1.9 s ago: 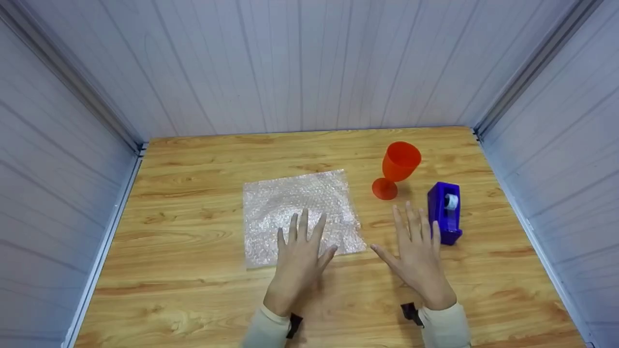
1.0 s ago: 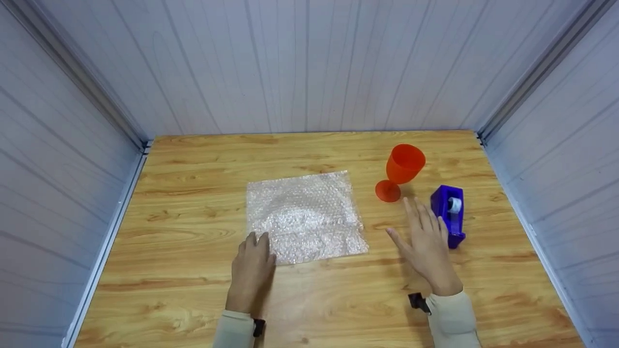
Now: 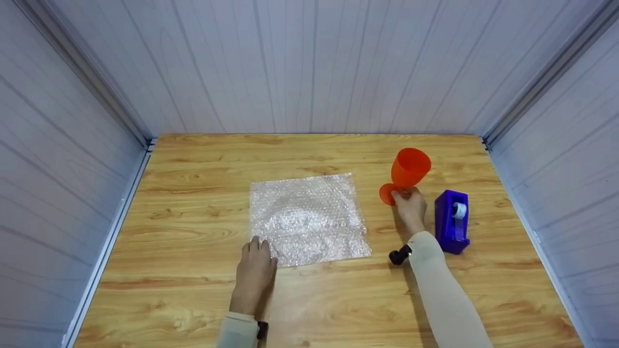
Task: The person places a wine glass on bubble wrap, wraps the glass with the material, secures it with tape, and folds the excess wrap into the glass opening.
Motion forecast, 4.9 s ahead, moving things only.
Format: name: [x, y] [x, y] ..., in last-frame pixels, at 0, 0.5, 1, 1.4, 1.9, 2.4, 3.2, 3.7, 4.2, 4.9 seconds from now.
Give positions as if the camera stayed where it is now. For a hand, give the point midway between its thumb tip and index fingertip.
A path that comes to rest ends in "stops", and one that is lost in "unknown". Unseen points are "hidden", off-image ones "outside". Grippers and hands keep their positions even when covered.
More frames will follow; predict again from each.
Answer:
red plastic wine glass: [407, 175] [407, 175] [412, 176] [401, 178] [403, 195] [396, 195] [312, 212] [295, 222] stops
clear bubble wrap sheet: [309, 219] [309, 219] [308, 220] [307, 220] [325, 226] [335, 229] stops
left hand: [267, 250] [267, 250] [267, 250] [267, 250] [286, 256] [295, 257] [272, 241] [274, 238] [284, 217] [286, 211]
right hand: [394, 189] [390, 188] [394, 190] [383, 195] [386, 213] [378, 220] [306, 244] [293, 251] [293, 251] [295, 244]

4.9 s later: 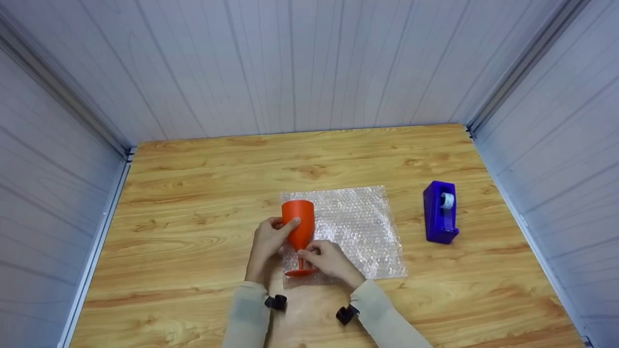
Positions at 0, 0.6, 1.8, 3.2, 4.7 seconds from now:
red plastic wine glass: [301, 230] [301, 230] [317, 229] [336, 228] [339, 228]
left hand: [288, 217] [291, 218] [299, 213] [325, 209] [332, 210]
right hand: [298, 252] [302, 224] [321, 220] [336, 213] [344, 216]

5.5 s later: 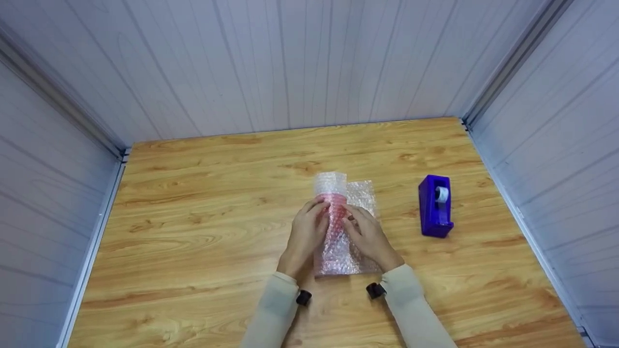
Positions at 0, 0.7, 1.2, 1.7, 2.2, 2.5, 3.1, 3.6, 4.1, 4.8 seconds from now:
red plastic wine glass: [335, 223] [335, 222] [336, 222] [339, 222] [343, 222] [343, 222] [348, 222] [353, 222] stops
clear bubble wrap sheet: [339, 227] [339, 225] [340, 224] [341, 224] [344, 224] [344, 223] [347, 223] [352, 223] stops
left hand: [325, 206] [321, 204] [323, 203] [330, 206] [335, 206] [330, 206] [338, 208] [347, 209] stops
right hand: [339, 211] [340, 211] [342, 211] [346, 209] [349, 210] [350, 210] [352, 210] [357, 212] [357, 212] [362, 209]

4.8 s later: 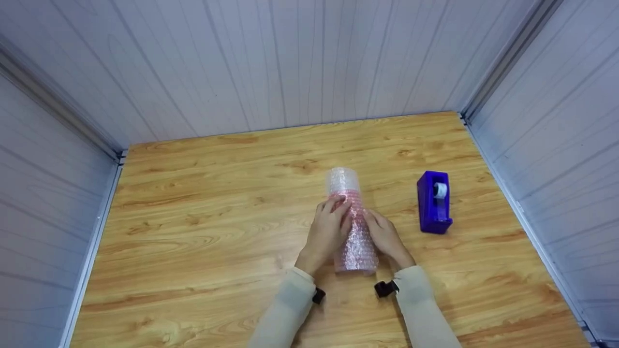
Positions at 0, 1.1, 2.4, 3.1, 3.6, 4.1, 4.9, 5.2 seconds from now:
red plastic wine glass: [354, 219] [344, 225] stops
clear bubble wrap sheet: [353, 220] [345, 228] stops
left hand: [347, 206] [326, 219] [335, 216] stops
right hand: [360, 207] [354, 209] [338, 222] [352, 216] [422, 203] [442, 209] [448, 207] [447, 206]

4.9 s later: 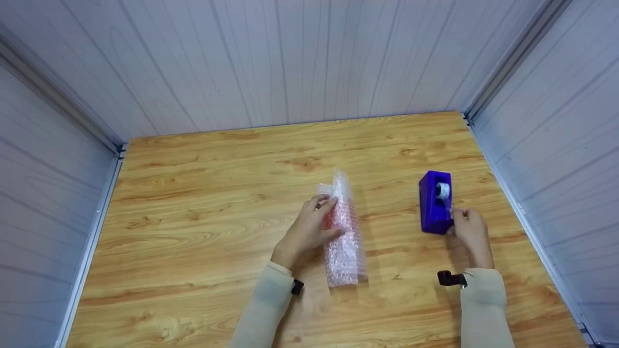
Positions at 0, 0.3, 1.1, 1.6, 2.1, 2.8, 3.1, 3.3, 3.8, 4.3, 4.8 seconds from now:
strip of clear tape: [450, 210] [448, 206] [450, 213] [450, 219] [450, 225] [448, 227] [446, 228] [445, 228] [439, 230] [427, 232] [409, 226]
right hand: [450, 207] [449, 207] [450, 218] [453, 228] [452, 226] [448, 230] [442, 228] [442, 228] [433, 233] [423, 231] [404, 226]

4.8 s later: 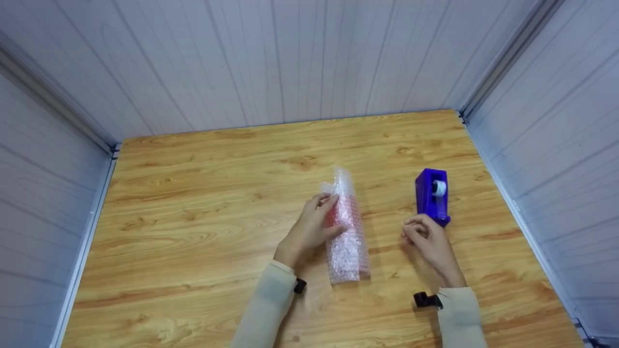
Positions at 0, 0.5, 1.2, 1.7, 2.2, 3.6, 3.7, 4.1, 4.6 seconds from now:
strip of clear tape: [406, 224] [369, 212] [345, 207] stops
right hand: [401, 224] [367, 213] [342, 210] [347, 208] stops

